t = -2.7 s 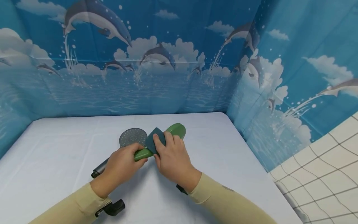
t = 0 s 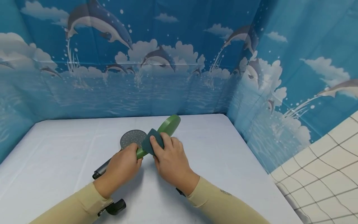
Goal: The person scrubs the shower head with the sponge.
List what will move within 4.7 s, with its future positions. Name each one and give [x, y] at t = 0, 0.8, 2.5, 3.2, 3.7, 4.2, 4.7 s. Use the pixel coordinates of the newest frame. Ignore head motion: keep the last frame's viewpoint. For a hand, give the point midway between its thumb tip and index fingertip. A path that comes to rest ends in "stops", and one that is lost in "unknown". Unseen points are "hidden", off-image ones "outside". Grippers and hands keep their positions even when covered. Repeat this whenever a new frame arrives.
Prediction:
green and white shower head: [160, 134] [158, 134] [156, 139] [155, 139] [152, 134] [156, 132] [158, 138]
teal scrub sponge: [153, 142] [161, 130] [162, 130] [177, 119] [167, 130] [156, 141] [159, 141]
left hand: [146, 154] [151, 147] [148, 154] [146, 159] [146, 151] [147, 152] [146, 155]
right hand: [158, 145] [167, 133] [170, 129] [181, 121] [174, 131] [163, 142] [166, 141]

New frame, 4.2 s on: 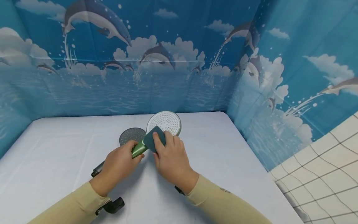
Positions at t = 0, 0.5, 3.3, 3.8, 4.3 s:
green and white shower head: [156, 131] [157, 136] [163, 150] [164, 146] [162, 143]
teal scrub sponge: [155, 139] [159, 139] [160, 138] [161, 141] [163, 140]
left hand: [145, 150] [145, 154] [147, 159] stops
right hand: [162, 141] [165, 139] [169, 137] [167, 142] [166, 144]

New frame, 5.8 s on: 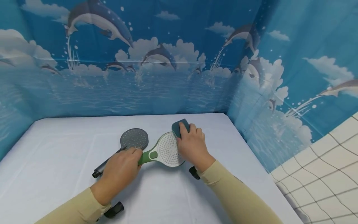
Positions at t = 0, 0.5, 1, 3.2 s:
teal scrub sponge: [181, 129] [180, 131] [172, 135] hidden
right hand: [180, 132] [181, 132] [171, 140] unknown

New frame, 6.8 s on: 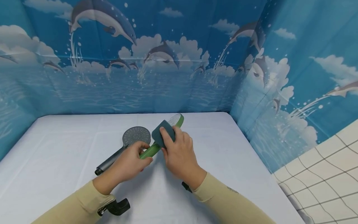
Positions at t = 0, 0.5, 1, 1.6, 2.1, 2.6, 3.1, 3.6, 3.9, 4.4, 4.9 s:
green and white shower head: [162, 139] [161, 142] [161, 137] [160, 141] [161, 146] [162, 149] [161, 154] [160, 155] [159, 157] stops
teal scrub sponge: [163, 134] [165, 131] [164, 136] [195, 122] [197, 122] [195, 124] [192, 127] [190, 129] [189, 130] [184, 134] [182, 136]
left hand: [156, 152] [155, 156] [157, 156] [155, 157] [154, 160] [154, 164] [154, 167] [154, 166] [153, 161] [122, 154] [121, 157]
right hand: [169, 136] [174, 130] [173, 137] [201, 121] [202, 121] [199, 124] [196, 127] [194, 129] [193, 130] [189, 134] [186, 136]

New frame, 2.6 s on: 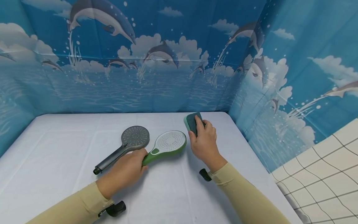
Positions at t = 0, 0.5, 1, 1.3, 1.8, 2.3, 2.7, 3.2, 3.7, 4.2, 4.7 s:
green and white shower head: [161, 149] [159, 153] [159, 155] [158, 157] [154, 158] stops
gray shower head: [125, 147] [125, 147] [125, 147] [125, 147] [124, 147] [124, 147] [124, 147] [124, 147] [125, 146] [128, 139] [144, 140]
teal scrub sponge: [194, 123] [191, 127] [189, 129] [188, 130] [183, 134] [181, 136] [180, 138] [179, 139] [178, 140] [177, 138] [176, 133]
left hand: [153, 164] [152, 167] [152, 165] [152, 161] [121, 153] [120, 156] [120, 155] [120, 156] [120, 153] [123, 148] [138, 148]
right hand: [198, 123] [195, 127] [193, 129] [192, 130] [188, 134] [185, 136] [184, 138] [184, 139] [182, 140] [181, 138] [180, 132]

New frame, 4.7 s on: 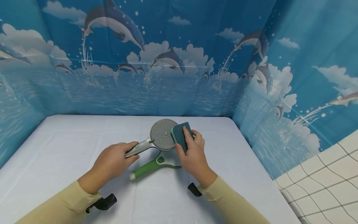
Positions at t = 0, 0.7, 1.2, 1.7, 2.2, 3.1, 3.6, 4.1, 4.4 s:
gray shower head: [151, 142] [155, 141] [155, 141] [154, 141] [154, 143] [162, 143] [164, 142] [163, 141] [159, 142]
teal scrub sponge: [182, 136] [183, 138] [181, 138] [178, 139] [174, 140] [160, 142] [160, 142] [157, 144] [184, 130]
left hand: [144, 150] [149, 149] [149, 148] [148, 149] [148, 150] [153, 150] stops
right hand: [186, 135] [186, 139] [184, 141] [184, 140] [180, 140] [169, 142] [169, 140] [165, 143] [185, 130]

